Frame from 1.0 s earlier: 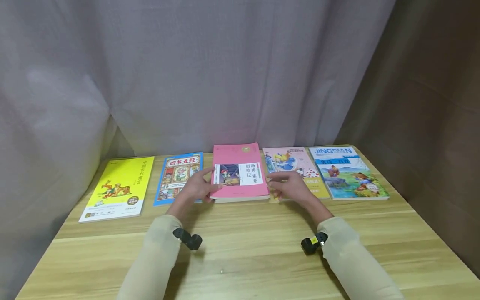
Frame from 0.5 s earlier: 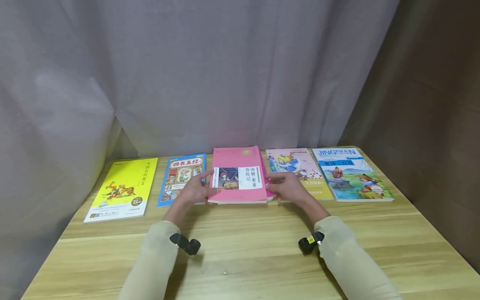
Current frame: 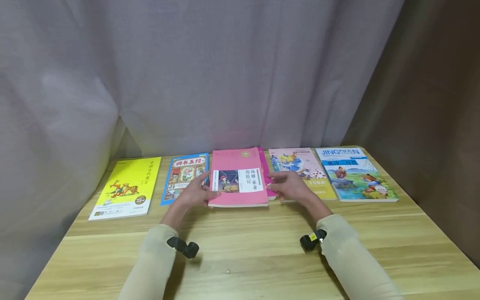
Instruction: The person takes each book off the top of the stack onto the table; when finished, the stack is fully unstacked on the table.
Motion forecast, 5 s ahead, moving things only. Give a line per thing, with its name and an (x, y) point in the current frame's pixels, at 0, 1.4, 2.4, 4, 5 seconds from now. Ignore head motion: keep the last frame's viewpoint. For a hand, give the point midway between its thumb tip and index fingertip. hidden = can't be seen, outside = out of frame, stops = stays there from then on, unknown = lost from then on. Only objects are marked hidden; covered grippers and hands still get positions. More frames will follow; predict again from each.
light pink book with white picture band: (238, 178) (231, 182) (165, 196) (102, 269) (101, 268)
left hand: (224, 181) (216, 184) (146, 204) (72, 277) (73, 279)

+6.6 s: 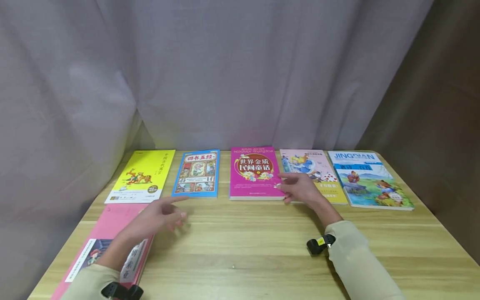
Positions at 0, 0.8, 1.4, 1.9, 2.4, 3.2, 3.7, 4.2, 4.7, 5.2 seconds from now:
magenta fairy tale book: (256, 172) (256, 172) (256, 172) (256, 172) (254, 173) (250, 174) (248, 177) (247, 176) (245, 171) (241, 169)
left hand: (196, 204) (232, 180) (241, 175) (249, 177) (247, 178) (242, 178) (236, 178) (235, 174) (234, 168) (226, 167)

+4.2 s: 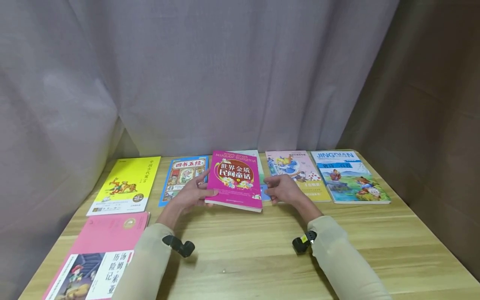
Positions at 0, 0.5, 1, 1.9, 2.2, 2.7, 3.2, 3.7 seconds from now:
magenta fairy tale book: (235, 179) (233, 174) (228, 173) (214, 198) (210, 211) (194, 243) (184, 254) (184, 253)
left hand: (223, 178) (221, 172) (214, 171) (194, 201) (189, 216) (173, 246) (163, 261) (165, 260)

